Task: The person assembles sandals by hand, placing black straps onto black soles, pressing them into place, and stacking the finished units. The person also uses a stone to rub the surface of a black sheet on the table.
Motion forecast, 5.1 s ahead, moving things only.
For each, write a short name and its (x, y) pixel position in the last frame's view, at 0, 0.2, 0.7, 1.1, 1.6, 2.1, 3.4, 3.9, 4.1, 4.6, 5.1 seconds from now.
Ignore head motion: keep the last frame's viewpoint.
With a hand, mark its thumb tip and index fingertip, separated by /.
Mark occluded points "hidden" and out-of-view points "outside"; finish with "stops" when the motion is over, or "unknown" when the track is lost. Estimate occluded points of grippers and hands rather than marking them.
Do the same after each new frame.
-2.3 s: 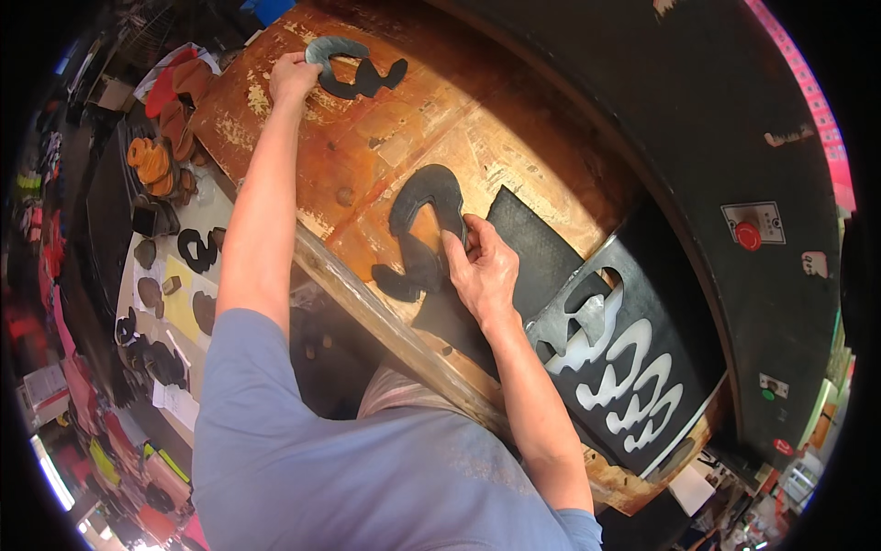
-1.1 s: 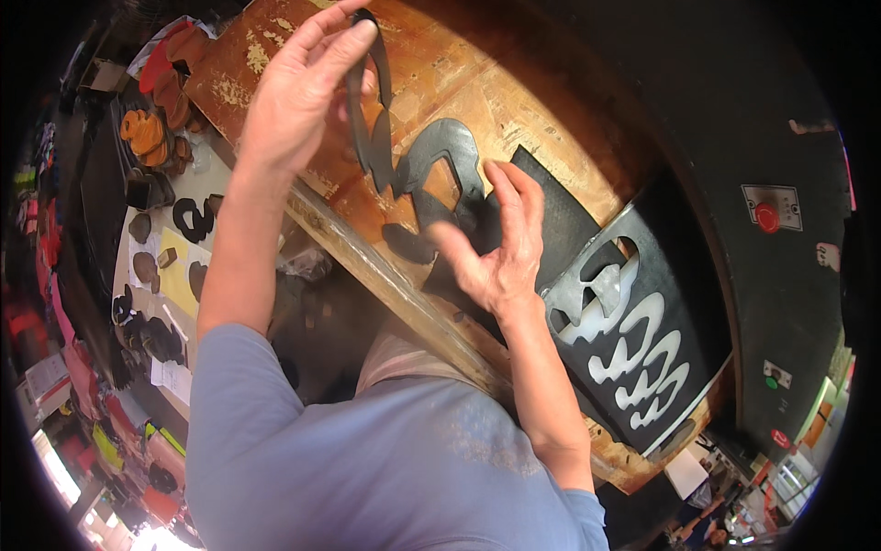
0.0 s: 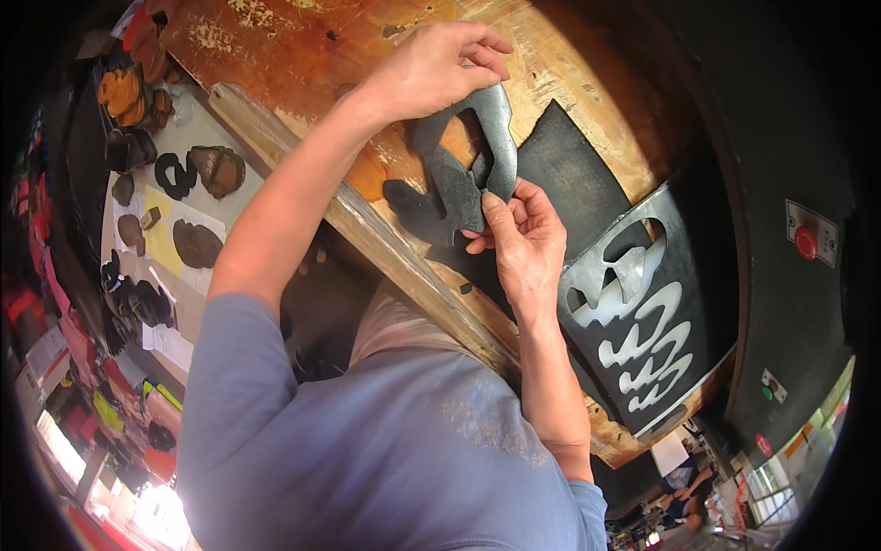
stack of black curved cutouts: (440, 200) (446, 187) (454, 158) (462, 145) (469, 145) (478, 141) (493, 170) (531, 218) (534, 227) (551, 224) (562, 240)
left hand: (495, 75)/(503, 51) (497, 73)/(504, 49) (477, 65)/(496, 43) (444, 90)/(445, 51) (454, 102)/(462, 50) (456, 100)/(469, 47) (477, 171)/(503, 134) (502, 219)/(536, 186) (508, 213)/(536, 193) (516, 207)/(541, 189) (542, 212)/(570, 206)
right hand: (490, 195)/(488, 184) (485, 190)/(491, 179) (474, 187)/(499, 174) (470, 185)/(501, 172) (469, 184)/(502, 168) (467, 182)/(501, 165) (488, 197)/(542, 153) (527, 236)/(581, 210) (534, 243)/(589, 213) (547, 238)/(600, 228) (579, 242)/(623, 224)

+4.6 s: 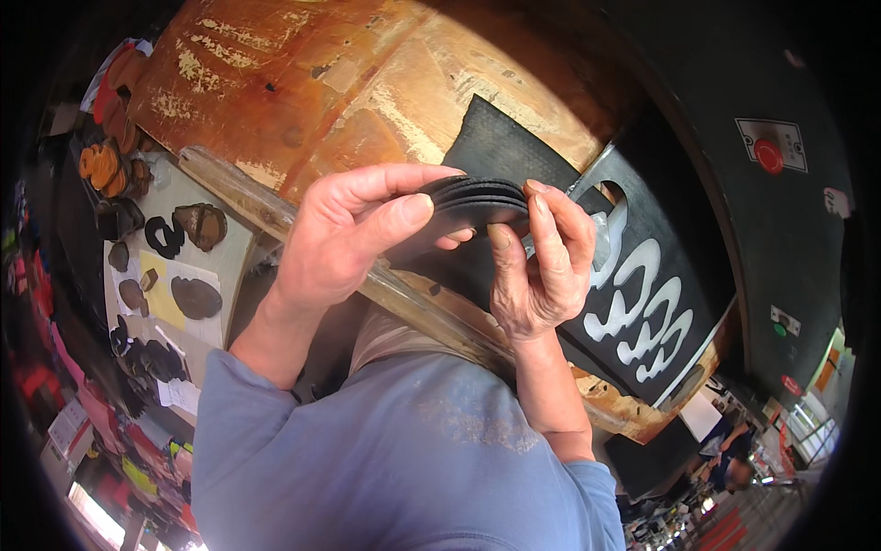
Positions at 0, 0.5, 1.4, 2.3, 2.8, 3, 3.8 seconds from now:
stack of black curved cutouts: (471, 207) (486, 218) (454, 168) (382, 119) (381, 119) (377, 117) (370, 111)
left hand: (423, 198)/(457, 177) (453, 197)/(489, 186) (413, 96)/(436, 101) (364, 61)/(360, 43) (362, 60)/(360, 45) (344, 48)/(342, 36) (347, 82)/(337, 58)
right hand: (483, 222)/(518, 197) (512, 218)/(544, 188) (492, 181)/(474, 171) (400, 140)/(424, 111) (409, 139)/(424, 123) (424, 131)/(428, 120) (489, 188)/(487, 181)

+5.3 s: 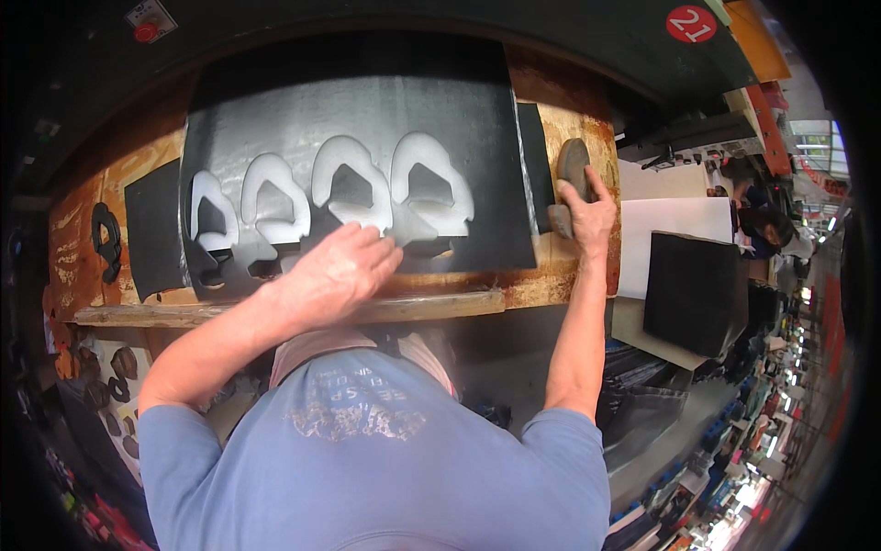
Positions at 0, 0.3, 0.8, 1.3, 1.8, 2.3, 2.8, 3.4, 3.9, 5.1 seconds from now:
black sheet with cut-out holes: (358, 158) (355, 182) (321, 183) (315, 179) (313, 179) (317, 182) (363, 177) (340, 169) (322, 167) (352, 185)
flat grey metal cutting die: (571, 179) (557, 164) (385, 131) (395, 129) (263, 113) (221, 140) (228, 141) (228, 141) (227, 141) (227, 156)
left hand: (373, 278)/(392, 250) (374, 309)/(392, 280) (355, 282)/(360, 269) (199, 171)/(194, 157) (211, 176)/(209, 157) (210, 182)/(198, 156) (207, 178)/(201, 155) (211, 187)/(208, 158) (212, 196)/(207, 158) (198, 197)/(197, 168)
right hand: (560, 184)/(584, 167) (541, 177)/(570, 147) (402, 157)/(419, 110) (414, 163)/(435, 114) (302, 143)/(323, 88) (269, 142)/(282, 101) (546, 136)/(572, 147) (350, 179)/(372, 107) (262, 207)/(255, 144) (252, 200)/(261, 129)

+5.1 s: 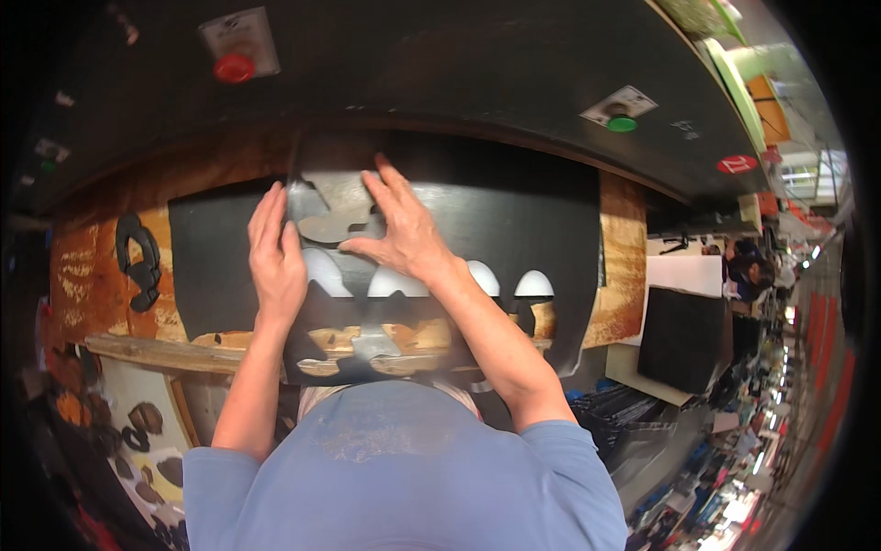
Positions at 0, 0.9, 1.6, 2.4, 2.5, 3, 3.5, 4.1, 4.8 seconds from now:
black sheet with cut-out holes: (461, 245) (427, 300) (410, 281) (406, 224) (406, 224) (406, 224) (406, 224) (405, 232) (411, 231)
flat grey metal cutting die: (340, 196) hidden (326, 213) (363, 161) (401, 162) (424, 217) (424, 205) stops
black curved cutout piece: hidden hidden hidden hidden (347, 179) (347, 179) (347, 179) (341, 178) (357, 159)
left hand: (288, 233)/(289, 200) (361, 314)/(348, 320) (369, 324)/(356, 327) (306, 209)/(298, 180) (309, 207)/(298, 178) (309, 172)/(301, 167) (320, 164)/(309, 151) (314, 124)/(307, 127) (332, 117)/(343, 122)
right hand: (354, 246)/(376, 174) (503, 282)/(504, 294) (500, 283)/(502, 298) (363, 175)/(385, 129) (399, 171)/(415, 131) (397, 155)/(406, 132) (366, 147)/(371, 132) (360, 147)/(367, 129) (354, 126)/(365, 116)

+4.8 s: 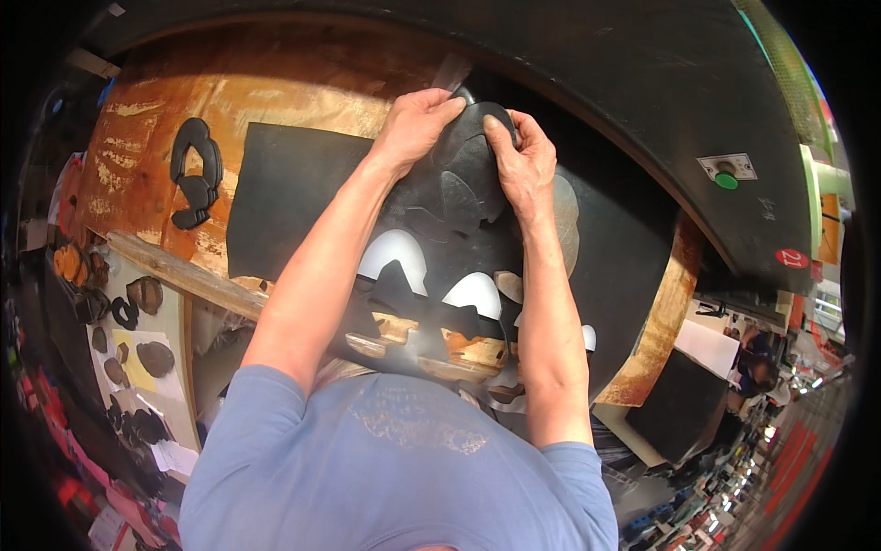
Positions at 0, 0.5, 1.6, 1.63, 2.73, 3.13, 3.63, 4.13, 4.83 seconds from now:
stack of black curved cutouts: (194, 172) (194, 172) (194, 172) (194, 172) (210, 168) (177, 173) (165, 239) (214, 270) (232, 266)
black sheet with cut-out holes: (496, 245) (480, 245) (400, 223) stops
black curved cutout piece: (475, 158) (469, 161) (507, 221) (497, 207) (217, 157) (171, 233) hidden hidden hidden
left hand: (461, 101)/(468, 109) (467, 100)/(470, 112) (445, 196)/(468, 190) (440, 210)/(461, 204) (202, 150)/(200, 137) (165, 183)/(181, 164) (156, 259)/(189, 218) (213, 288)/(215, 246) (220, 291)/(227, 243)
right hand: (483, 122)/(494, 115) (486, 129)/(498, 130) (571, 178)/(556, 168) (539, 175)/(530, 158) (210, 132)/(218, 137) (171, 218)/(168, 204) (183, 252)/(180, 227) (233, 287)/(229, 266) (261, 285)/(256, 275)

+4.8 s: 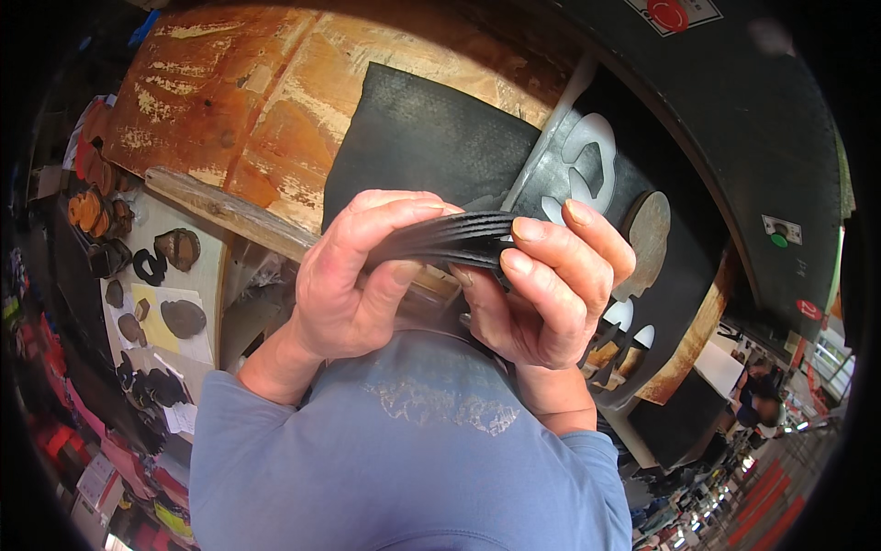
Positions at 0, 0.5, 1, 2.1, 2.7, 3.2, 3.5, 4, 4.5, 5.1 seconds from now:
stack of black curved cutouts: (452, 240) (436, 197) (395, 149) (344, 114) (247, 117) (235, 208) (257, 294) (297, 358) (227, 340) (169, 367)
left hand: (420, 268)/(431, 205) (394, 208)/(418, 160) (363, 94)/(391, 83) (319, 106)/(346, 90) (266, 124)/(263, 83) (272, 145)/(295, 123) (271, 219)/(293, 189) (296, 292)/(324, 271) (245, 287)/(267, 272) (184, 364)/(189, 352)
right hand: (451, 262)/(505, 259) (454, 233)/(528, 152) (440, 123)/(428, 131) (388, 113)/(394, 90) (359, 149)/(358, 108) (383, 163)/(385, 130) (383, 211)/(378, 180) (385, 271)/(374, 252) (298, 268)/(298, 268) (187, 343)/(195, 337)

